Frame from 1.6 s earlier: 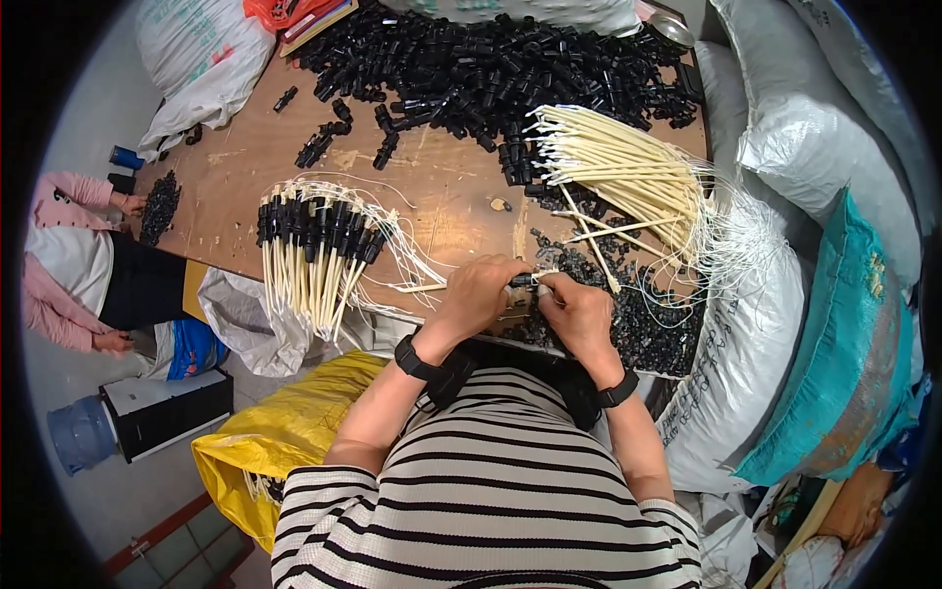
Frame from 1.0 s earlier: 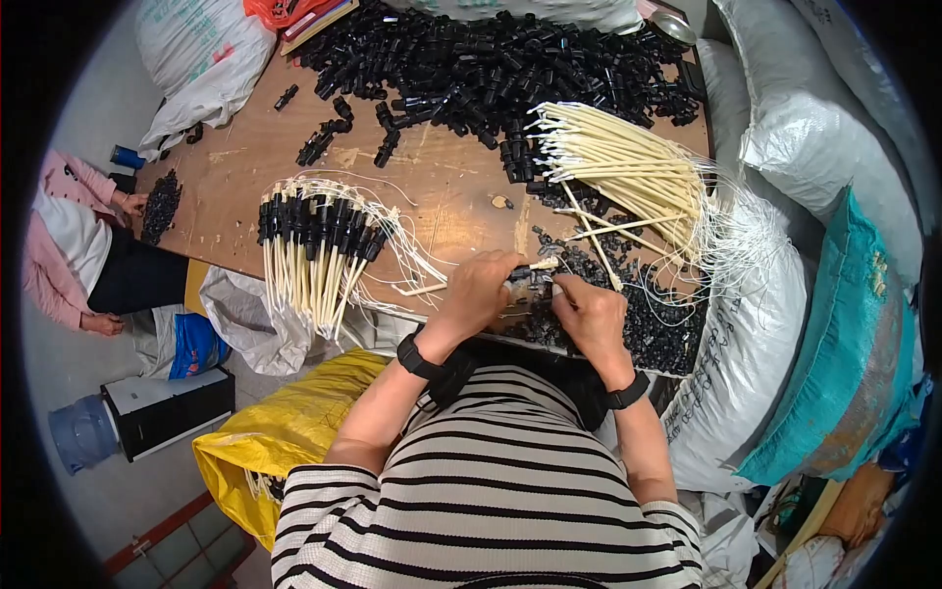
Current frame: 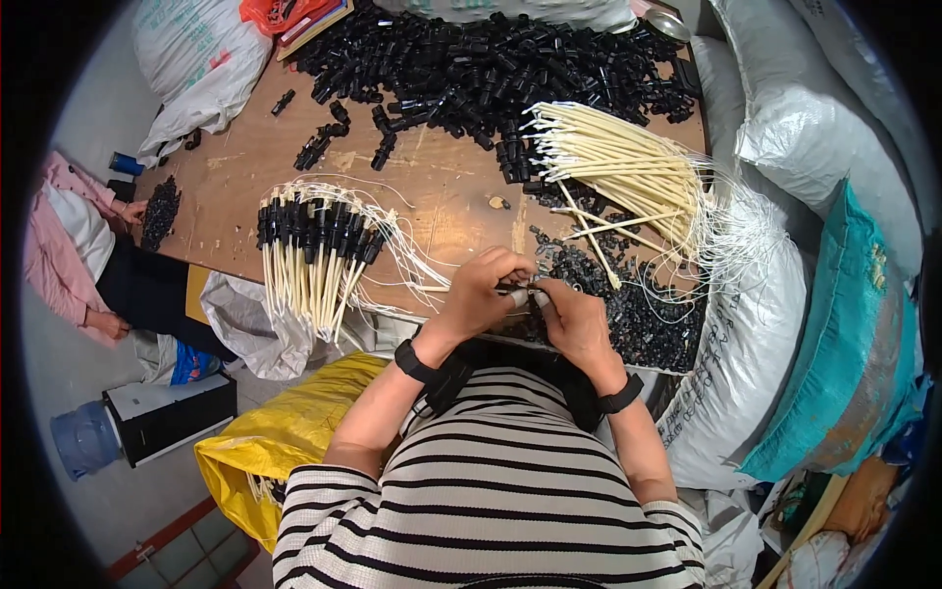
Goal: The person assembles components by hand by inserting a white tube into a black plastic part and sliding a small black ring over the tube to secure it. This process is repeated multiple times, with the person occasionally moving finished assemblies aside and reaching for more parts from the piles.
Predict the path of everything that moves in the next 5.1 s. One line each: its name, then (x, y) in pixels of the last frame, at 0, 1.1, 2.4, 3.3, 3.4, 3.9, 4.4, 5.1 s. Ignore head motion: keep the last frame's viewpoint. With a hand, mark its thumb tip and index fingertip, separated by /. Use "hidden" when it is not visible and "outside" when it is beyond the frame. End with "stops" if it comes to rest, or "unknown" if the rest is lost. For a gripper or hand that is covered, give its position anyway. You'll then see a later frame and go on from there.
cream tube with black fitting and string: (515, 281) (487, 308) (501, 286) (513, 294) (518, 288) (282, 213) hidden hidden
left hand: (519, 291)/(530, 274) (438, 271)/(446, 246) (518, 283)/(521, 276) (511, 295)/(521, 284) (502, 287)/(510, 273) (272, 214)/(268, 205) (588, 288)/(604, 243) (582, 253)/(589, 216)
right hand: (545, 301)/(537, 283) (556, 304)/(554, 296) (541, 295)/(540, 288) (531, 298)/(541, 288) (525, 290)/(534, 273) (485, 305)/(480, 292) (723, 513)/(739, 506) outside

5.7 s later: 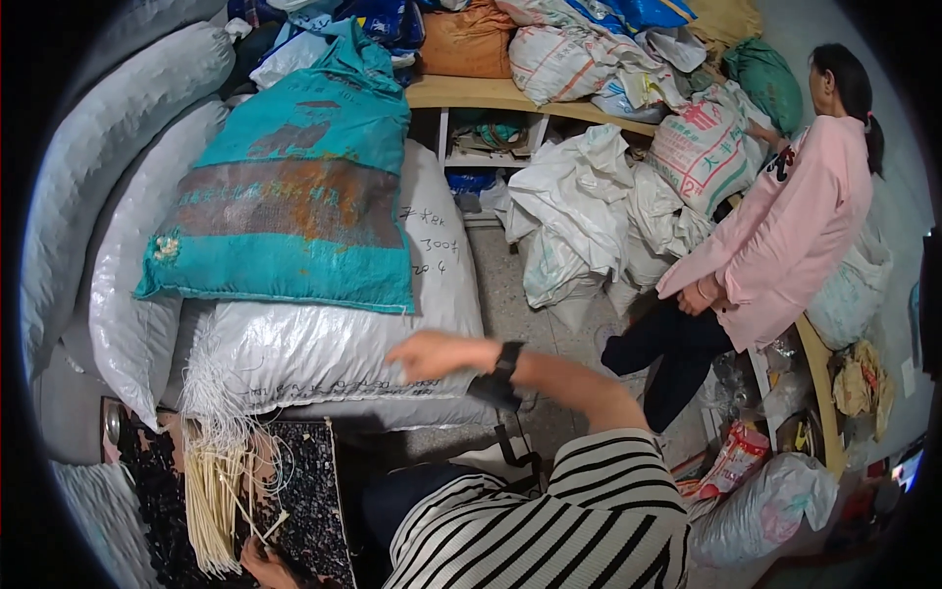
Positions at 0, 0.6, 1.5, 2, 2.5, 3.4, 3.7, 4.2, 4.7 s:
cream tube with string: hidden hidden (240, 524) (273, 549) (280, 545) (294, 537) (311, 533) (296, 531) (282, 549)
black plastic fitting: hidden hidden (274, 574) outside outside (286, 557) (295, 561) (304, 555) (292, 559)
left hand: (255, 547)/(248, 545) (262, 547)/(252, 543) (282, 588)/(272, 576) outside/(271, 586) outside (294, 561)/(275, 549) (301, 558)/(293, 546) (303, 560)/(282, 543) (291, 539)/(292, 542)
right hand: (405, 382)/(383, 365) (356, 511)/(342, 506) (267, 512)/(253, 516) (292, 533)/(279, 536) (227, 497)/(216, 500) (310, 534)/(313, 525) (324, 513)/(318, 503) (296, 523)/(285, 513) (319, 552)/(306, 539)

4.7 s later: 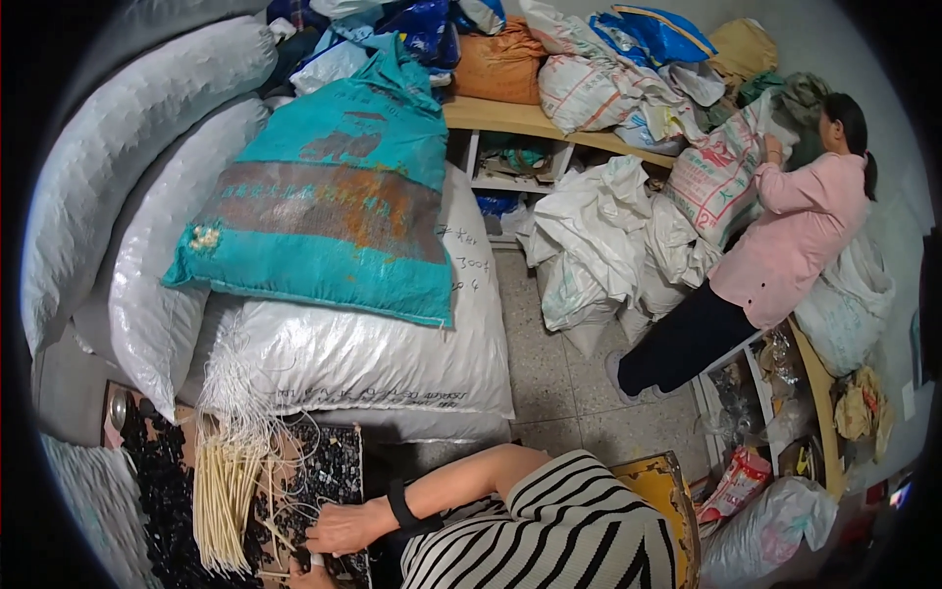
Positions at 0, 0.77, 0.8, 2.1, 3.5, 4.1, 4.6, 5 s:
cream tube with string: (294, 548) (328, 539) (329, 543) (334, 574) (333, 587) (317, 567) (324, 569) (325, 565)
black plastic fitting: (302, 558) (323, 556) (324, 559) (327, 579) hidden (312, 568) (313, 572) (322, 566)
left hand: (304, 538)/(303, 541) (337, 568)/(318, 549) (338, 568)/(319, 549) (331, 566)/(322, 558) outside (316, 561)/(294, 548) (319, 560)/(310, 554) (332, 562)/(319, 546)
right hand: (334, 553)/(323, 539) (333, 535)/(332, 532) (334, 536)/(329, 533) (345, 555)/(349, 547) (333, 546)/(342, 546) (326, 549)/(322, 547) stops

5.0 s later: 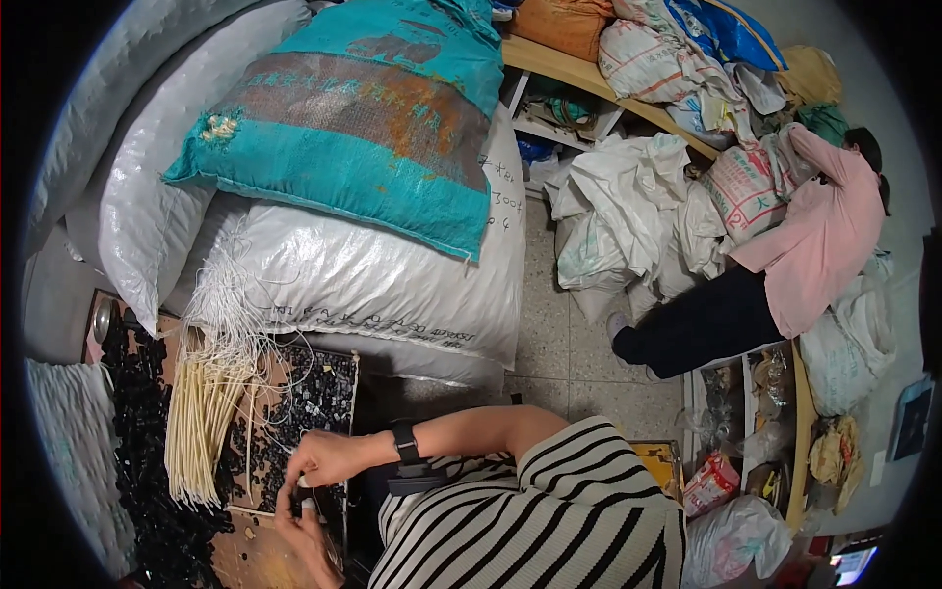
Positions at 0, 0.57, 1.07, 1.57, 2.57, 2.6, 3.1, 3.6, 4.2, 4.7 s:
cream tube with string: (299, 504) (304, 510) (307, 507) (312, 575) outside outside hidden hidden hidden hidden
black plastic fitting: (296, 505) (306, 506) (305, 507) (298, 517) outside outside hidden hidden hidden hidden
cream tube with string: (262, 514) (262, 514) (262, 514) (262, 514) (262, 514) (262, 514) (263, 502) (229, 505) (265, 497) (280, 493)
black plastic fitting: hidden hidden hidden hidden hidden hidden (216, 524) (228, 531) (238, 524) (273, 515)
left hand: (306, 500)/(295, 480) (309, 506)/(296, 484) (312, 504)/(298, 489) (306, 509)/(286, 497) outside outside (216, 513)/(212, 522) (235, 534)/(217, 520) (244, 519)/(230, 507) (267, 514)/(254, 490)
right hand: (307, 487)/(299, 486) (319, 500)/(319, 478) (320, 501)/(322, 478) (313, 514)/(299, 492) (303, 507)/(295, 503) (297, 500)/(290, 495) (287, 500)/(289, 493) (268, 495)/(262, 484) (295, 483)/(299, 474) (291, 469)/(278, 460)

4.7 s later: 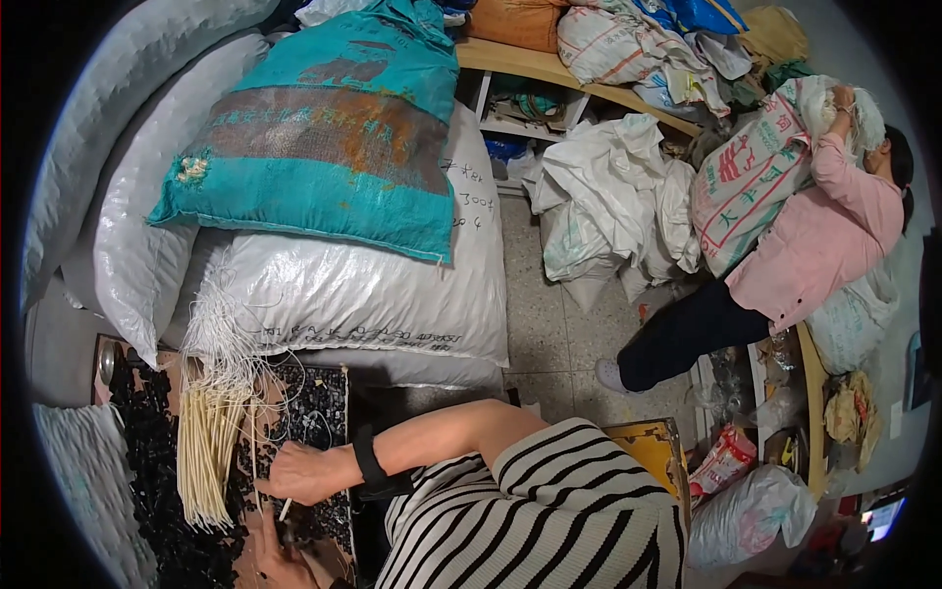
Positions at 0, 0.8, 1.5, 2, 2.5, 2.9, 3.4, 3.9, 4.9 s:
cream tube with string: (286, 508) (324, 512) (287, 550) (307, 520) (325, 541) (332, 549) (345, 540) (338, 521) (336, 525)
black plastic fitting: (283, 532) (335, 519) (314, 545) (325, 518) (329, 510) hidden hidden hidden (331, 518)
left hand: (277, 531)/(262, 509) (334, 533)/(306, 511) (303, 549)/(307, 545) (324, 542)/(305, 527) (329, 540)/(306, 519) (323, 543)/(303, 526) (301, 539)/(284, 531) (313, 519)/(304, 514) (322, 524)/(313, 518)
right hand: (295, 485)/(281, 477) (322, 493)/(281, 489) (286, 492)/(278, 490) (318, 507)/(311, 506) (320, 511)/(309, 512) (324, 516)/(317, 515) (324, 505)/(321, 507) (316, 496)/(317, 496) (317, 514)/(313, 514)

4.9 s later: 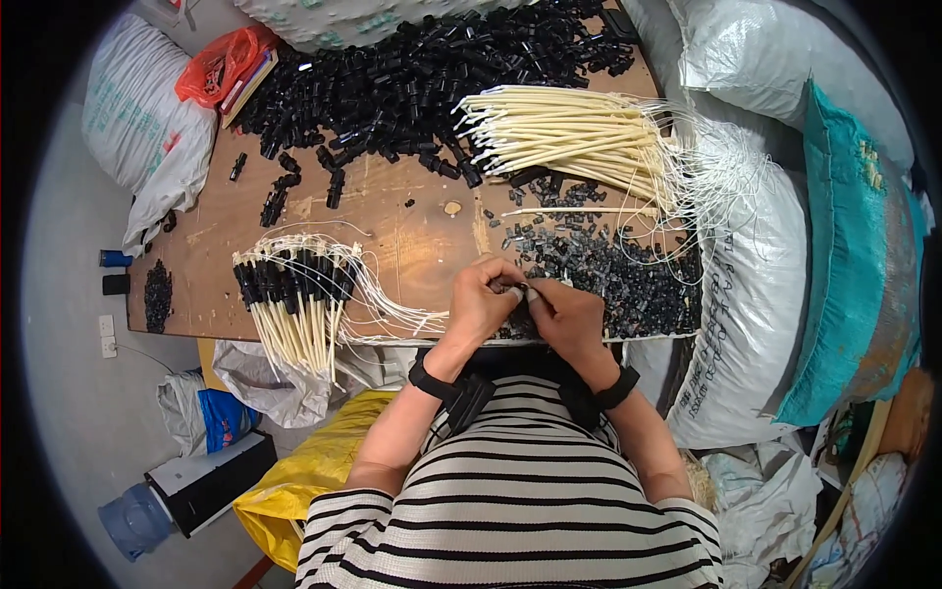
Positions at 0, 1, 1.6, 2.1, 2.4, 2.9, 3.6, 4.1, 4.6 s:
cream tube with string: (503, 299) (511, 293) (399, 269) (338, 293) stops
black plastic fitting: (503, 286) (517, 290) (398, 273) (343, 255) stops
cream tube with string: (578, 209) (578, 209) (578, 209) (568, 209) (561, 208) (538, 257) (461, 236) (503, 261) (542, 286)
black plastic fitting: hidden hidden hidden (445, 173) (445, 182) (489, 229) (410, 237) (475, 262) (523, 289)
left hand: (512, 290)/(520, 282) (511, 304)/(527, 282) (400, 277)/(394, 264) (453, 183)/(445, 163) (441, 199)/(434, 186) (478, 239)/(495, 222) (426, 236)/(427, 224) (486, 280)/(492, 256) (507, 302)/(531, 278)
right hand: (534, 293)/(531, 287) (557, 311)/(542, 286) (545, 261)/(543, 247) (590, 219)/(587, 213) (598, 219)/(597, 209) (572, 280)/(554, 260) (543, 292)/(540, 288) (533, 307)/(535, 312) (559, 307)/(556, 298)

